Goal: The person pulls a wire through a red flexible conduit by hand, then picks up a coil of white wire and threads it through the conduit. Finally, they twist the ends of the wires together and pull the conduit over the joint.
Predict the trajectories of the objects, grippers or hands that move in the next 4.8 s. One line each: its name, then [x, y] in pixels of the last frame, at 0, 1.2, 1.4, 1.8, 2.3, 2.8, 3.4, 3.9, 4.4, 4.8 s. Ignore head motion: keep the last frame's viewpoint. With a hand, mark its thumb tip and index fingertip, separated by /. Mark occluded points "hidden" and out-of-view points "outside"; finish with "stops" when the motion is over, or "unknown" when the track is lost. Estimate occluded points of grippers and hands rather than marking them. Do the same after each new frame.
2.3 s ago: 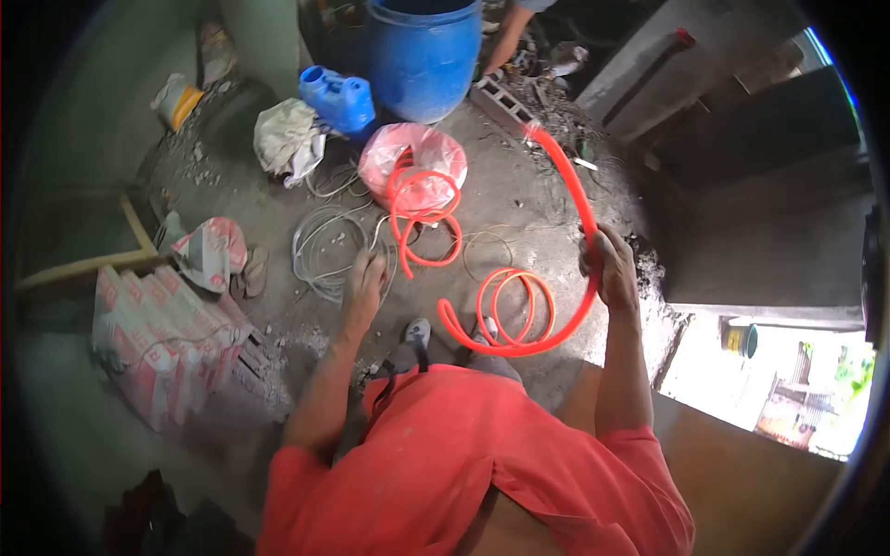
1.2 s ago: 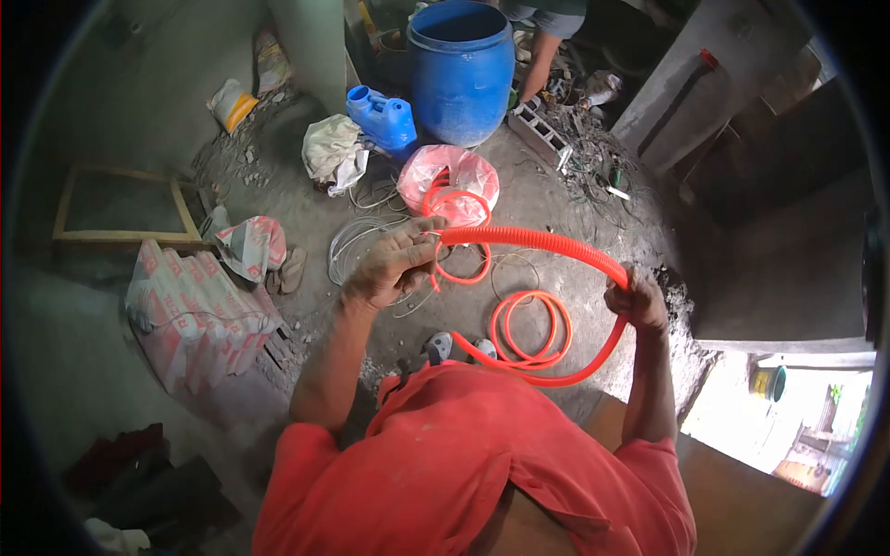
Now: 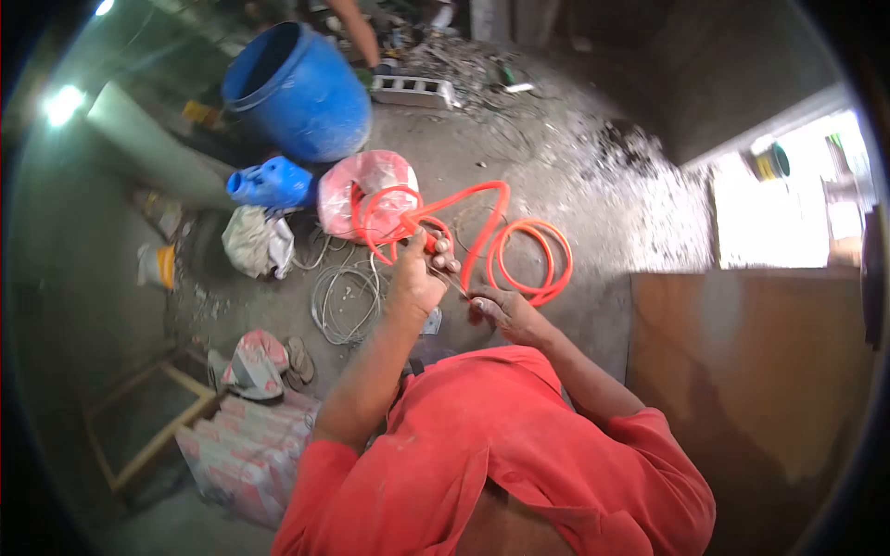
long red corrugated conduit: [487, 186] [542, 361] [559, 365] [587, 352] [580, 338] [589, 321] [656, 387] [624, 343] [617, 403] [670, 378]
coil of white wire: [348, 299] [538, 413] [499, 433] [446, 404] [475, 382] [482, 349] [424, 444] [538, 427] [547, 415] [450, 463]
left hand: [420, 224]/[436, 232] [554, 381]/[553, 390] [552, 409]/[547, 412] [575, 392]/[567, 394] [544, 386]/[543, 378] [555, 366]/[559, 353] [726, 342]/[754, 334] [698, 299]/[689, 302] [761, 403]/[752, 393] [857, 347]/[849, 338]
right hand: [476, 296]/[469, 294] [537, 433]/[530, 429] [541, 428]/[535, 427] [536, 442]/[521, 426] [510, 398]/[508, 383] [505, 371]/[503, 362] [622, 417]/[588, 385] [597, 432]/[582, 437] [606, 417]/[600, 413] [631, 436]/[585, 422]

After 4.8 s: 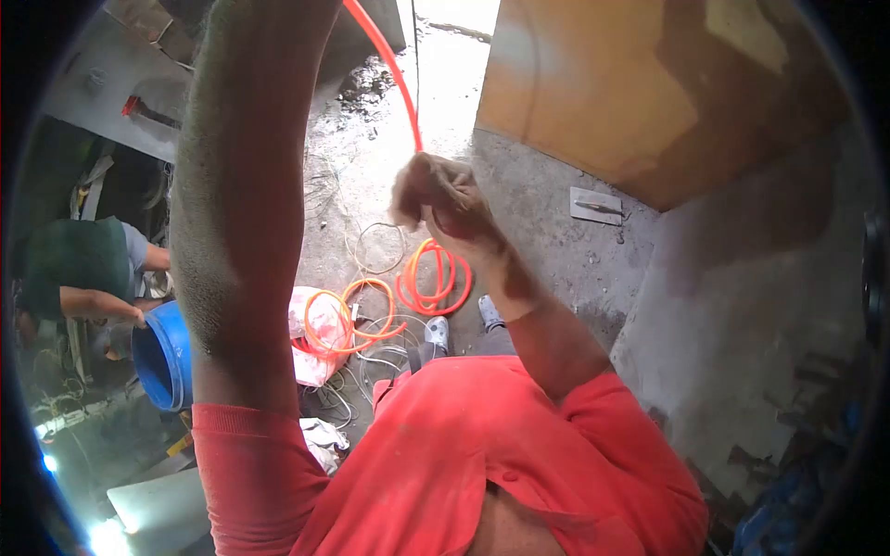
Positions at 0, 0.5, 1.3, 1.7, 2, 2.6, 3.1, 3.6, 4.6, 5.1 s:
long red corrugated conduit: [407, 100] [345, 97] [330, 100] [305, 68] [398, 79] [555, 165] [403, 87] [368, 173] [421, 259] [417, 214]
coil of white wire: [389, 341] [361, 366] [381, 360] [403, 348] [431, 340] [533, 307] [447, 360] [422, 382] [404, 404] [385, 381]
left hand: outside [446, 39]/[446, 45] [453, 96]/[446, 98] [419, 96]/[418, 103] [443, 151]/[438, 156] outside [405, 156]/[407, 157] [404, 253]/[406, 254] [413, 367]/[415, 361] [381, 433]/[381, 429]
right hand: [423, 144]/[414, 193] [461, 129]/[430, 152] [410, 201]/[397, 217] [397, 272]/[394, 288] [440, 196]/[430, 209] [470, 61]/[454, 77] [427, 227]/[423, 233] [407, 291]/[399, 301] [454, 166]/[436, 179] outside

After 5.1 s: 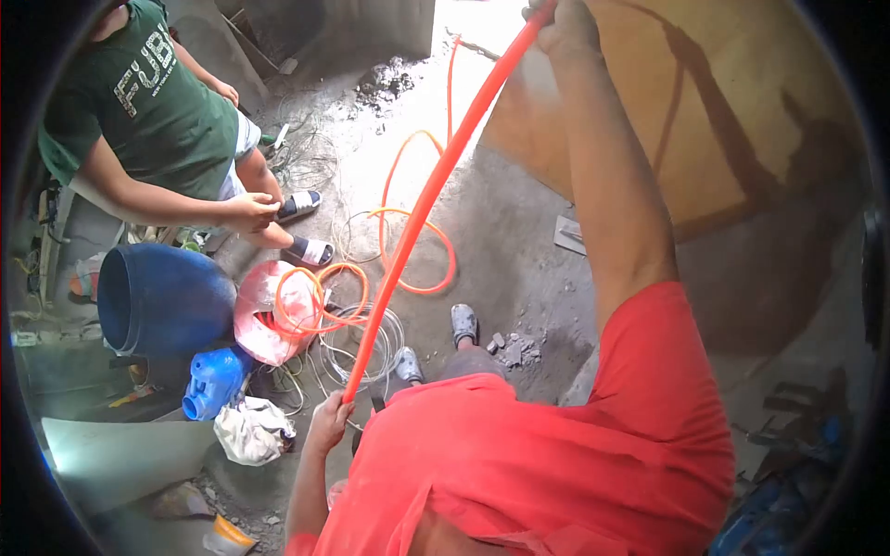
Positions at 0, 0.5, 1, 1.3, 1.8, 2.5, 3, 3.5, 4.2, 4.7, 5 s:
long red corrugated conduit: [448, 160] [409, 152] [410, 164] [386, 169] [315, 115] [319, 120] [296, 137] [211, 202] [343, 115] [322, 234] [300, 282]
coil of white wire: [362, 345] [355, 342] [356, 342] [353, 345] [313, 375] [339, 348] [360, 345] [330, 366] [352, 374] [321, 390] [280, 428]
left hand: [348, 400]/[348, 397] [333, 437]/[332, 440] [332, 438]/[331, 441] [329, 432]/[329, 437] [283, 346]/[286, 346] [313, 251]/[326, 262] [310, 252]/[318, 261] [269, 319]/[276, 316] [321, 329]/[329, 332] [339, 412]/[348, 407] [299, 458]/[304, 452]
right hand: outside outside outside [525, 0]/outside [341, 335]/[335, 331] [331, 335]/[336, 335] [352, 369]/[361, 368] [311, 375]/[325, 377] [311, 319]/[306, 312] [299, 248]/[295, 274] [268, 343]/[273, 364]

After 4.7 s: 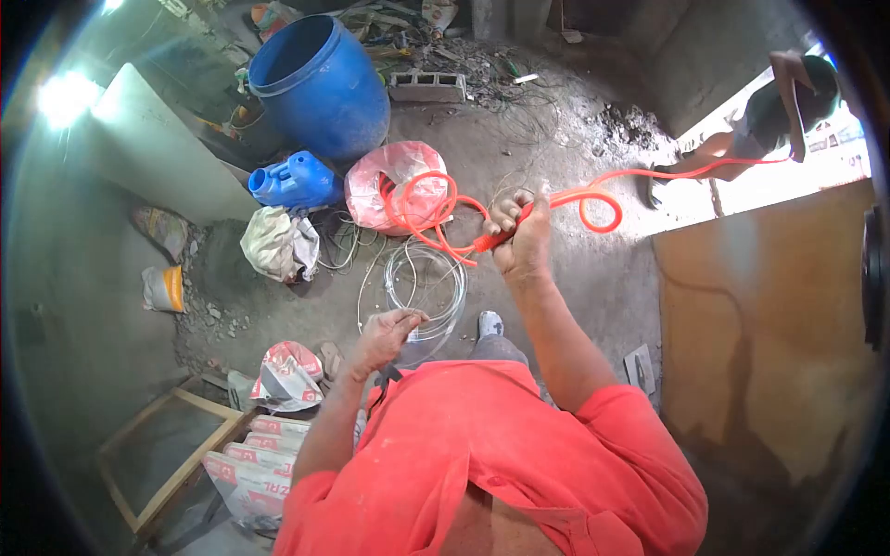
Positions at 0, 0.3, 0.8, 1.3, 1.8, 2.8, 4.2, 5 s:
long red corrugated conduit: [570, 196] [524, 208] [361, 214] [355, 201] [413, 184] [359, 180] [303, 172] [320, 146]
coil of white wire: [423, 289] [355, 280] [318, 283] [295, 287] [319, 295] [310, 298] [260, 284] [287, 291]
left hand: [418, 319]/[426, 322] [343, 317]/[349, 316] [250, 319]/[257, 322] [274, 326]/[285, 332] [302, 321]/[312, 330] [290, 346]/[297, 352] [260, 308]/[270, 312] [270, 311]/[283, 308]
right hand: [540, 184]/[519, 196] [436, 215]/[418, 233] [267, 277]/[265, 287] [289, 254]/[287, 274] [342, 228]/[332, 251] [305, 216]/[295, 238] [262, 245]/[264, 269] [277, 225]/[276, 252]

